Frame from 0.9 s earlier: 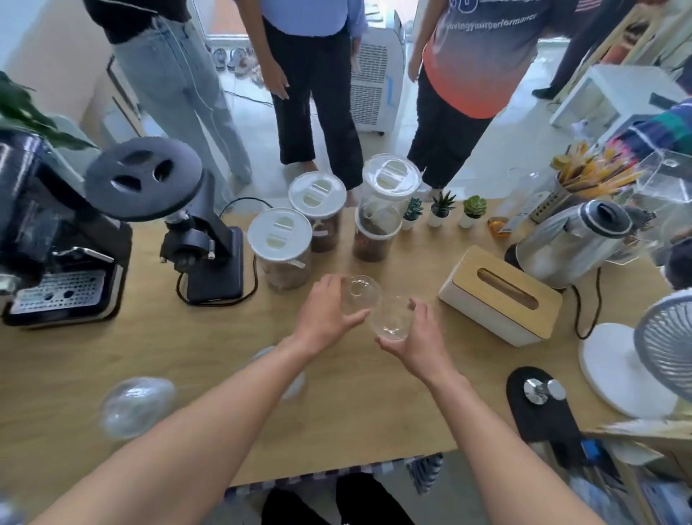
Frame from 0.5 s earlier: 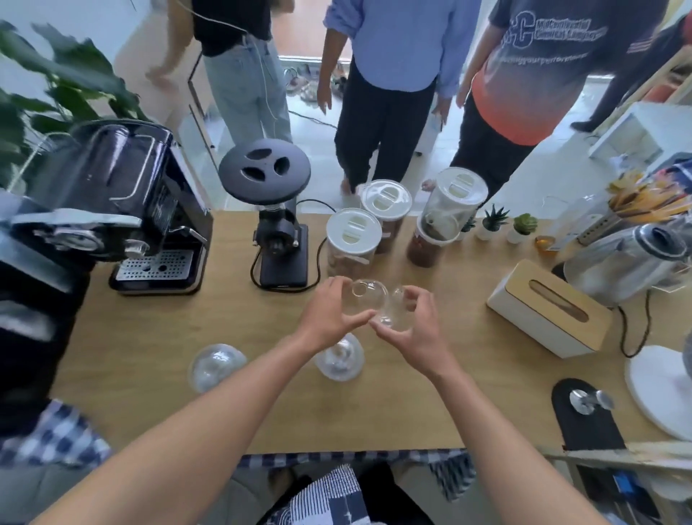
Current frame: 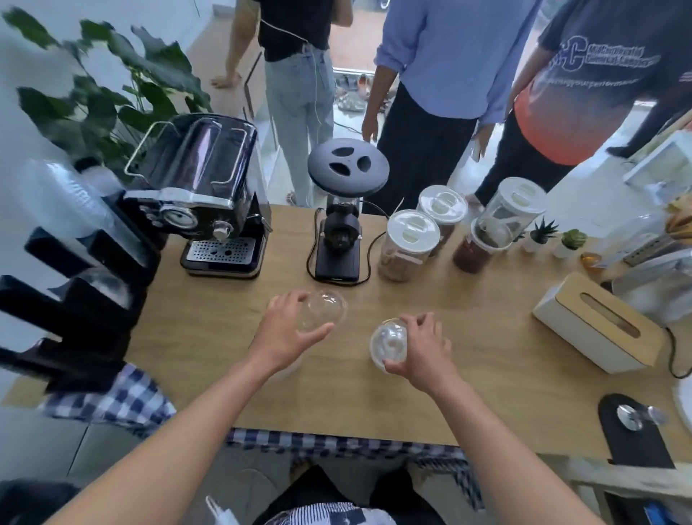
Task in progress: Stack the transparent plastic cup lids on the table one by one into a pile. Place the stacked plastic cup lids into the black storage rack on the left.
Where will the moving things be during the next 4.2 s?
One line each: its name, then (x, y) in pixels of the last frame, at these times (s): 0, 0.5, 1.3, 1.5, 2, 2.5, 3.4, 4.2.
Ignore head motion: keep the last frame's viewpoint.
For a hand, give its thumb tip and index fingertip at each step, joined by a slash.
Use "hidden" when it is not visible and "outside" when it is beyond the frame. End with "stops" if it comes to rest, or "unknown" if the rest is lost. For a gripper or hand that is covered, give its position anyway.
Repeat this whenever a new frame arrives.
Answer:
clear plastic dome lid: (322, 310) (274, 351) hidden hidden hidden hidden hidden hidden
stack of clear plastic lids: (284, 367) (277, 356) (231, 358) (219, 348) (210, 349) (212, 350) (113, 305) (22, 322)
stack of clear plastic lids: (389, 347) (386, 348) (289, 339) (273, 333) stops
left hand: (332, 324)/(309, 295) (284, 370)/(263, 336) (233, 371)/(223, 331) (218, 363)/(211, 320) (181, 331)/(173, 321) (188, 327)/(192, 335) (66, 279)/(93, 292) outside
right hand: (380, 362)/(399, 318) (374, 368)/(390, 326) (282, 360)/(297, 313) (261, 355)/(289, 309) (200, 353)/(243, 358) (190, 331)/(227, 352) (90, 289)/(103, 315) outside/(60, 321)

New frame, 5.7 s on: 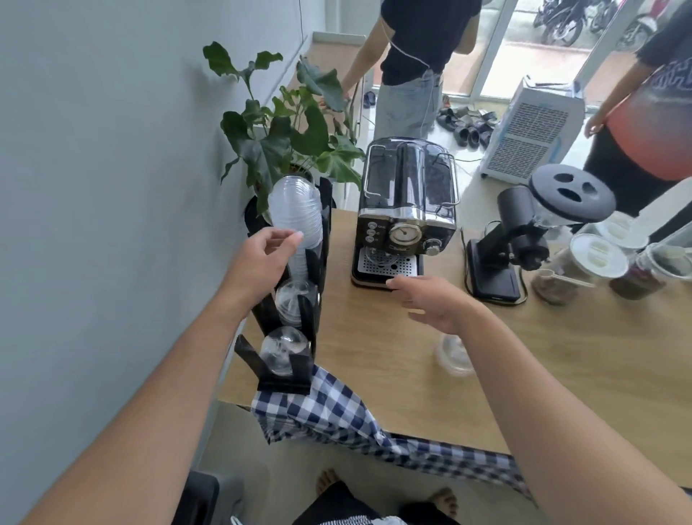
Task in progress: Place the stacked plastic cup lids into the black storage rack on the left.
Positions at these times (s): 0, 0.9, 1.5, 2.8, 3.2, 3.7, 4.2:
stack of clear plastic lids: (455, 354) (462, 351) (452, 354) (279, 302) (273, 327) (279, 339) (283, 336)
left hand: (303, 232)/(301, 237) (472, 324)/(447, 340) (466, 330)/(441, 348) (270, 261)/(264, 280) (259, 300)/(256, 315) (272, 319)/(272, 331) (269, 316)/(277, 328)
right hand: (388, 285)/(391, 288) (476, 320)/(472, 341) (466, 327)/(461, 351) (284, 265)/(303, 308) (265, 298)/(302, 319) (275, 320)/(296, 337) (283, 316)/(301, 334)

